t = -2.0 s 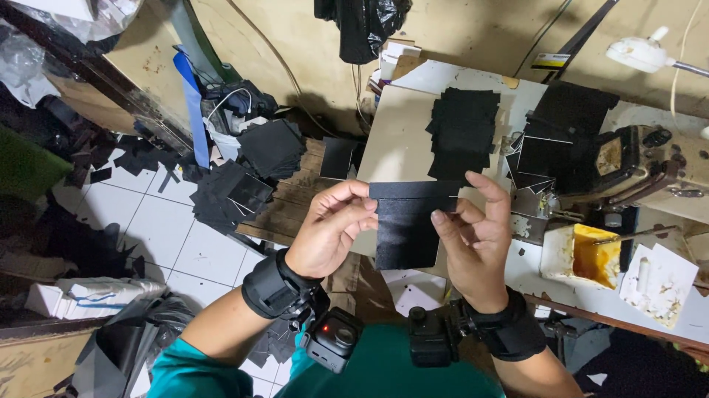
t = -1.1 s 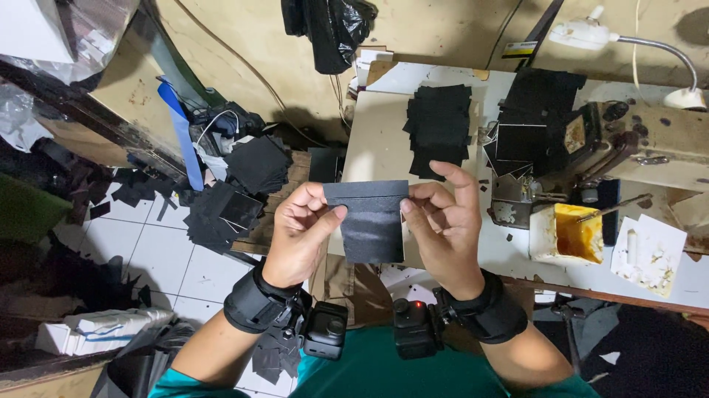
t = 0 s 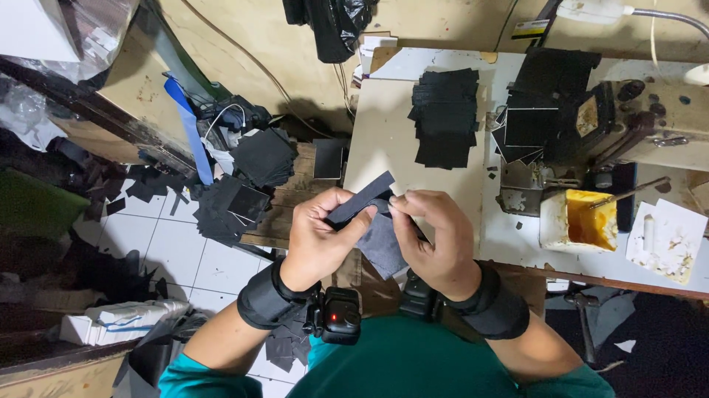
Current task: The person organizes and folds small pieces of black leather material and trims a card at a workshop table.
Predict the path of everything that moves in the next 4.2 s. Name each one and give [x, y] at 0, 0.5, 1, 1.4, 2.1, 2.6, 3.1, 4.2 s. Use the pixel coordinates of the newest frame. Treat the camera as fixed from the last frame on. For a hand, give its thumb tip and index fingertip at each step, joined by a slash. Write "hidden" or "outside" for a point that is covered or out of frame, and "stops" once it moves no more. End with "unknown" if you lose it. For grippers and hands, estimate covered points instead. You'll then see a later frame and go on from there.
black leather piece with white card backing: [376, 228] [386, 232] [391, 234] [386, 235] [383, 242] [386, 245] [382, 245] [391, 223]
left hand: [371, 214]/[368, 212] [374, 221]/[372, 219] [376, 224]/[375, 221] [379, 220]/[381, 217] [374, 220]/[377, 222] [380, 229]/[385, 225] [379, 227]/[383, 225] [373, 212]/[372, 204]
right hand: [394, 206]/[414, 191] [406, 199]/[431, 154] [403, 208]/[417, 160] [398, 212]/[416, 165] [399, 212]/[410, 162] [402, 215]/[403, 169] [401, 211]/[403, 171] [417, 204]/[429, 164]

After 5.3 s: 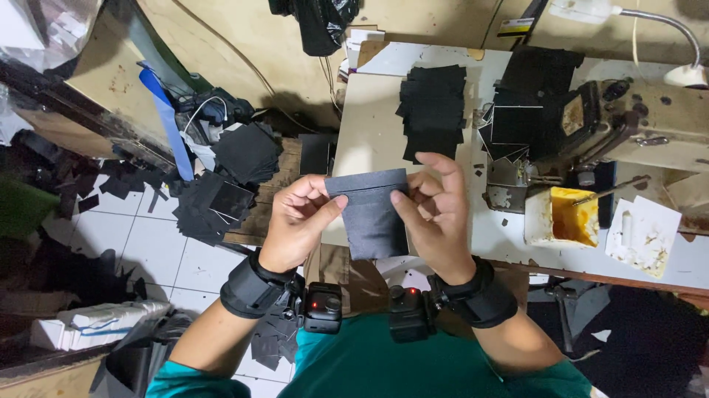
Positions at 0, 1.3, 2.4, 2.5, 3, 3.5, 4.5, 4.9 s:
black leather piece with white card backing: [371, 213] [372, 208] [359, 179] [360, 180] [384, 197] [385, 185] [416, 162] [401, 153]
left hand: [344, 202]/[343, 193] [345, 201]/[345, 194] [360, 207]/[358, 194] [363, 204]/[361, 189] [355, 206]/[349, 186] [367, 196]/[361, 193] [406, 167]/[402, 156] [395, 155]/[384, 148]
right hand: [396, 195]/[418, 157] [390, 201]/[414, 147] [411, 209]/[446, 156] [398, 219]/[413, 177] [418, 203]/[447, 160] [481, 249]/[489, 241] outside outside

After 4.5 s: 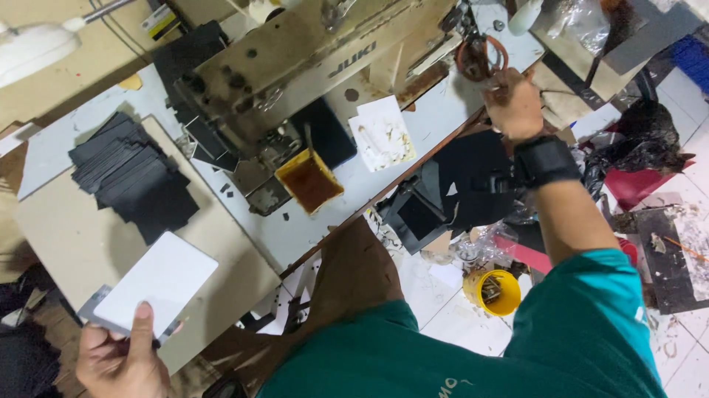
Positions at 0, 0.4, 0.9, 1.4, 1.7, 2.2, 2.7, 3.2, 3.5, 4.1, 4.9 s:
black leather piece with white card backing: [152, 287] [148, 273] [144, 276] [98, 298] [42, 354] outside outside outside outside outside outside
large scissors with brown handles: [473, 40] [482, 39] [475, 46] [573, 39] [424, 171] outside outside outside outside outside outside
left hand: [141, 308]/[130, 298] [137, 289]/[126, 286] [136, 291]/[126, 284] [89, 327]/[76, 320] [28, 385]/outside outside outside outside outside outside outside
right hand: [486, 93]/[493, 81] [490, 79]/[505, 63] [479, 86]/[502, 46] [549, 88]/[557, 70] [431, 167]/[410, 174] [160, 391]/[150, 374] outside outside/[137, 391] [156, 392]/[142, 385] [156, 394]/[147, 378] [164, 393]/[154, 376]

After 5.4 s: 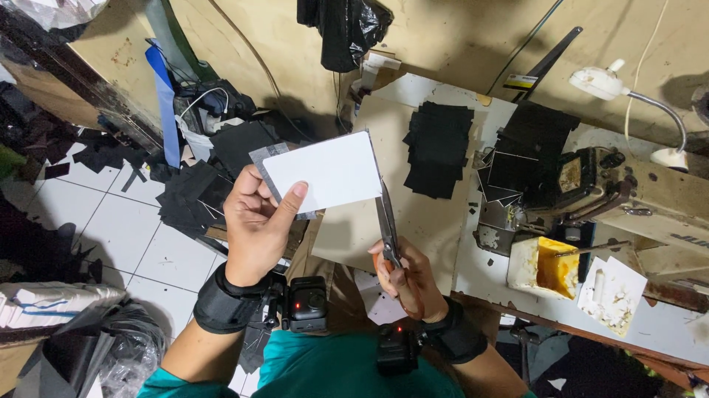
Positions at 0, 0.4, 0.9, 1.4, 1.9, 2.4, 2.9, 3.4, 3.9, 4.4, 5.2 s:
black leather piece with white card backing: [319, 175] [320, 174] [318, 176] [322, 180] [326, 187] [334, 197] [341, 205] [336, 202] [332, 202] [322, 191] [322, 182]
left hand: [301, 187]/[292, 169] [302, 189]/[293, 172] [301, 189]/[291, 175] [304, 193]/[294, 182] [308, 200]/[299, 186] [317, 209]/[310, 187] [325, 216]/[319, 197] [319, 212]/[313, 192] [309, 207]/[304, 185] [300, 195]/[296, 165] [309, 177]/[310, 144]
right hand: [397, 275]/[372, 254] [396, 273]/[374, 254] [392, 273]/[374, 253] [389, 269]/[371, 249] [391, 268]/[372, 248] [393, 268]/[374, 249] [395, 266]/[376, 249] [400, 269]/[379, 251] [410, 272]/[379, 255] [414, 278]/[383, 264] [402, 280]/[381, 266]

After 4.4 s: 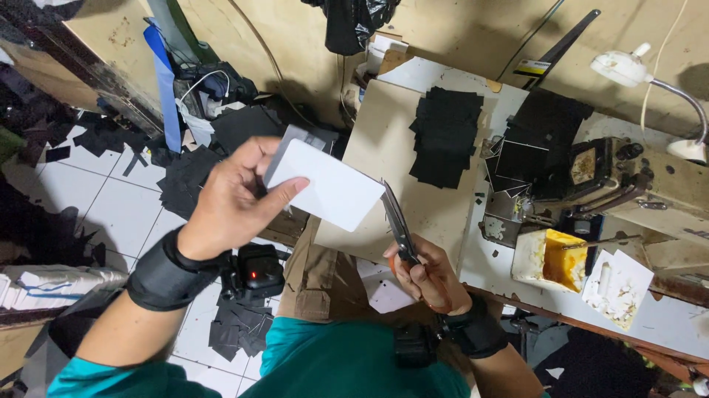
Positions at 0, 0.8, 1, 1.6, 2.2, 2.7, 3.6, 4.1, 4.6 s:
large scissors with brown handles: [407, 248] [401, 249] [401, 251] [401, 253] [399, 252] [398, 254] stops
left hand: [301, 185]/[296, 154] [310, 166]/[311, 132] [308, 166]/[310, 132] [311, 170]/[313, 137] [314, 175]/[318, 141] [316, 178]/[319, 146] [317, 180]/[320, 151] stops
right hand: [418, 271]/[386, 256] [406, 273]/[384, 258] [410, 276]/[384, 259] [411, 277]/[384, 263] [396, 271]/[382, 261] [397, 266]/[383, 261] [393, 272]/[381, 262] [406, 280]/[379, 265] [390, 271]/[380, 265]

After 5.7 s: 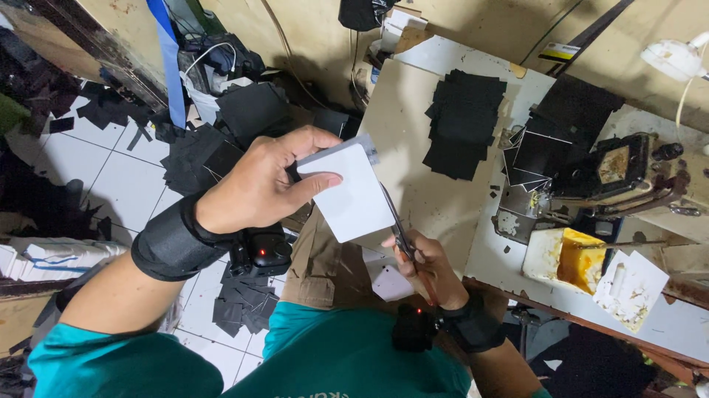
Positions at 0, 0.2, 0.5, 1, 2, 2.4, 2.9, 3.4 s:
black leather piece with white card backing: [346, 190] [351, 196] [350, 197] [354, 198] [307, 183] [351, 207] [212, 155] [206, 162]
large scissors with brown handles: [404, 243] [404, 241] [404, 242] [409, 238] [430, 217] [431, 206] [455, 223] [465, 241]
left hand: [339, 180]/[346, 148] [342, 189]/[350, 157] [343, 190]/[352, 157] [349, 192]/[357, 161] [287, 181]/[284, 168] [332, 205]/[334, 190] [195, 160]/[182, 150] [182, 177]/[193, 158]
right hand: [400, 255]/[387, 247] [399, 259]/[385, 246] [398, 261]/[385, 245] [409, 256]/[395, 245] [409, 233]/[411, 220] [395, 222]/[408, 210] [429, 230]/[436, 219] [442, 253]/[448, 237]

